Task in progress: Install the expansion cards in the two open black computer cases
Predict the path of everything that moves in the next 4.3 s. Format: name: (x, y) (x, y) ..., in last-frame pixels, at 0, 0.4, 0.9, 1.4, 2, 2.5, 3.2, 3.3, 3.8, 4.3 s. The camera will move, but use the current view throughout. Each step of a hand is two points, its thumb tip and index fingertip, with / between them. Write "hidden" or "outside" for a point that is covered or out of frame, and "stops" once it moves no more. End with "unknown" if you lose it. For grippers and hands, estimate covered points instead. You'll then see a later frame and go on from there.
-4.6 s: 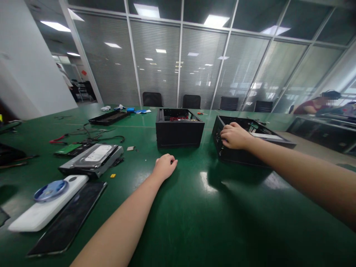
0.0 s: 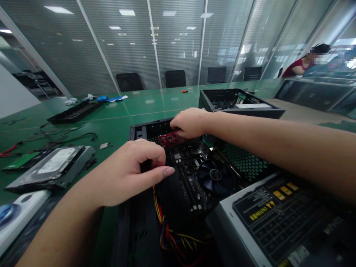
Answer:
red expansion card: (177, 138) (180, 139) (180, 139) (180, 138) (181, 139) (181, 142) (184, 139) (185, 139) (183, 144) (183, 142)
right hand: (177, 134)/(177, 131) (180, 135)/(180, 133) (184, 136)/(181, 133) (184, 135)/(180, 130) (184, 135)/(181, 132) (180, 138)/(180, 135) (187, 132)/(184, 133) (187, 132)/(184, 133) (186, 138)/(183, 137) (187, 137)/(185, 136)

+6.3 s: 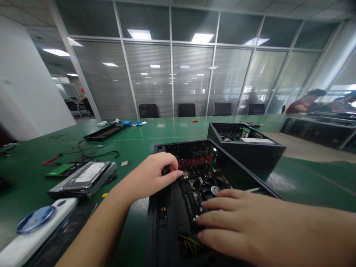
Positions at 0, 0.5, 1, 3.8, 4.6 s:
black computer case with dark fan: (203, 197) (176, 149) (172, 136) (176, 134) (176, 134)
left hand: (182, 174)/(176, 176) (174, 171)/(166, 175) (185, 183)/(175, 188) (200, 205)/(180, 204) (202, 204)/(183, 205)
right hand: outside/(200, 249) (182, 159)/(169, 143) (189, 132)/(193, 122) (198, 160)/(198, 158) (196, 160)/(197, 164)

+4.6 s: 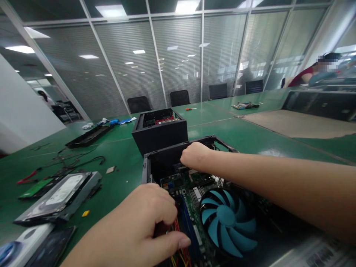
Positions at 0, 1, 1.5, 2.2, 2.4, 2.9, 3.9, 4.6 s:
blue expansion card: (189, 169) (186, 174) (186, 172) (187, 172) (188, 174) (193, 175) (191, 163) (192, 163)
left hand: (189, 241)/(163, 242) (189, 237)/(160, 238) (189, 236)/(158, 237) (188, 234)/(158, 235) (188, 232)/(158, 235) (189, 234)/(158, 235) (188, 231)/(160, 235) (188, 229)/(161, 235)
right hand: (188, 160)/(190, 163) (185, 167)/(183, 168) (186, 167)/(182, 166) (186, 165)/(182, 167) (188, 167)/(183, 168) (195, 169)/(187, 167) (194, 158)/(189, 155) (198, 159)/(191, 157)

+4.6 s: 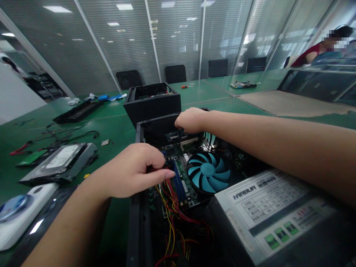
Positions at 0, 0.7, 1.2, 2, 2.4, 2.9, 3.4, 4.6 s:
black computer case with teal fan: (218, 189) (218, 189) (218, 189) (218, 189) (218, 189) (218, 189) (218, 189) (207, 175)
left hand: (173, 173)/(150, 179) (172, 173)/(149, 178) (171, 173)/(148, 177) (172, 173)/(149, 178) (171, 173)/(148, 177) (172, 173)/(149, 178) (172, 173)/(148, 179) (154, 158)/(145, 161)

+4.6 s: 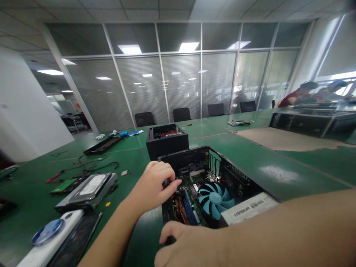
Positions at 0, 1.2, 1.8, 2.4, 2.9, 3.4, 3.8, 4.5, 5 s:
black computer case with teal fan: (216, 196) (227, 152) (222, 143) (219, 141) stops
black computer case with dark fan: (167, 141) (167, 141) (167, 141) (168, 145) (170, 151) (184, 185) (200, 205) (210, 206) (210, 206)
red expansion card: (169, 133) (169, 133) (169, 133) (169, 133) (169, 133) (169, 133) (169, 133) (169, 133) (193, 166)
left hand: (179, 183)/(171, 186) (168, 196)/(152, 207) (166, 200)/(153, 207) (166, 204)/(155, 208) (172, 185)/(164, 189) (173, 183)/(170, 183) (180, 183)/(168, 192) (186, 187)/(171, 194) (184, 180)/(167, 192)

